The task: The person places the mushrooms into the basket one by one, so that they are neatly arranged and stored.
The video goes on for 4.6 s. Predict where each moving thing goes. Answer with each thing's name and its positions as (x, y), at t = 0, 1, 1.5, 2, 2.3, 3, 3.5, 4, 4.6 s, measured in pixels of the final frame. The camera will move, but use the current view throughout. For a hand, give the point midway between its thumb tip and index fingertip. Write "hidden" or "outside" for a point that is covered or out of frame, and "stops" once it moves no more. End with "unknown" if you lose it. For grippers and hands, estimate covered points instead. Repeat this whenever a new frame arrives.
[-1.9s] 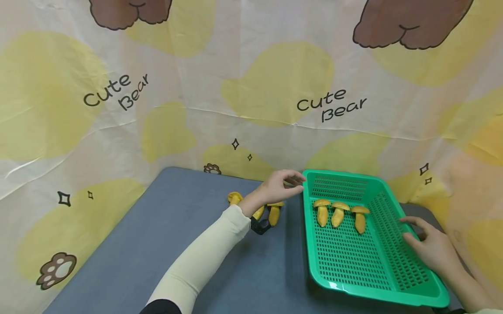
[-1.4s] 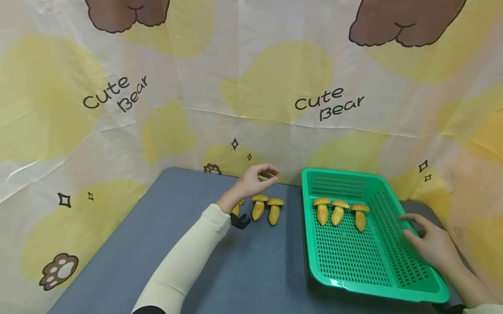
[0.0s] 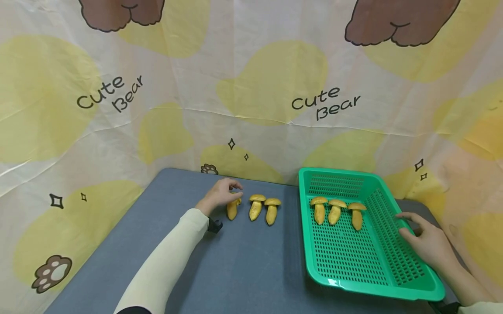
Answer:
yellow mushroom: (233, 208) (232, 207) (232, 206) (239, 205) (250, 206) (275, 210) (299, 209) (325, 222) (332, 236)
left hand: (240, 192) (239, 199) (236, 196) (245, 194) (255, 195) (282, 197) (305, 195) (330, 208) (341, 228)

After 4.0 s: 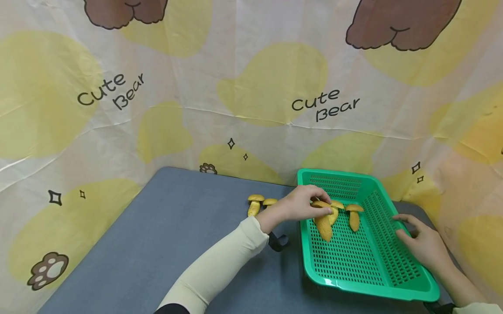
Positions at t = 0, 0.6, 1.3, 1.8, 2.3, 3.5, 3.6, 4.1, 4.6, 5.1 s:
yellow mushroom: (323, 222) (330, 237) (325, 252) stops
left hand: (328, 209) (338, 229) (332, 243) (327, 241) (328, 242) (317, 205) (310, 203) (281, 191) (268, 192) (262, 196)

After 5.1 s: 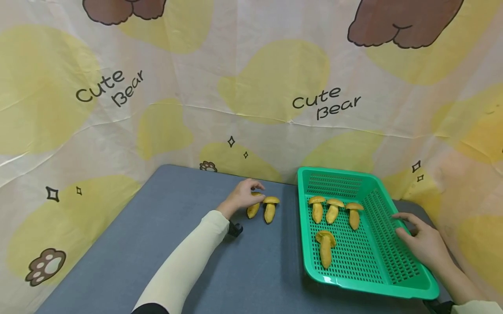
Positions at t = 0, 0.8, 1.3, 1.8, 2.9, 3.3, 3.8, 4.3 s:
yellow mushroom: (253, 208) (255, 206) (252, 206) (256, 203) (301, 206) (323, 205) (347, 220) (358, 228)
left hand: (262, 194) (259, 197) (256, 195) (260, 192) (305, 192) (329, 191) (351, 205) (363, 215)

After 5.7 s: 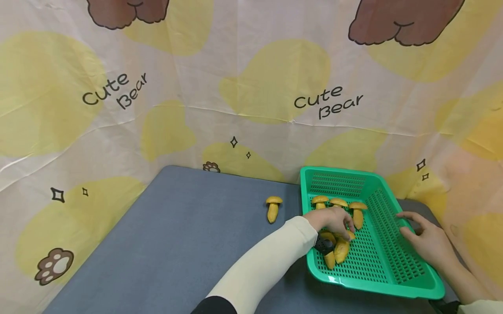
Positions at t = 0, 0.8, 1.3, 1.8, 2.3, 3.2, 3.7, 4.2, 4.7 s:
left hand: (351, 238) (350, 238) (365, 230) (359, 217) (332, 203) (296, 188) (284, 195) (280, 200) (279, 201)

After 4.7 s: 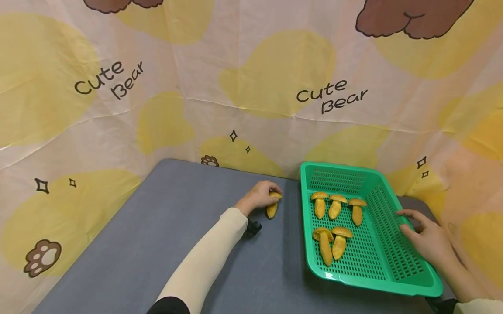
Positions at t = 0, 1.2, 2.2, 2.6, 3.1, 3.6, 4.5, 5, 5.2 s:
yellow mushroom: (273, 206) (276, 205) (309, 202) (333, 203) (352, 211) (362, 222) (369, 237) (362, 240) (363, 239)
left hand: (278, 197) (279, 195) (311, 188) (335, 188) (356, 196) (367, 210) (377, 226) (372, 229) (373, 229)

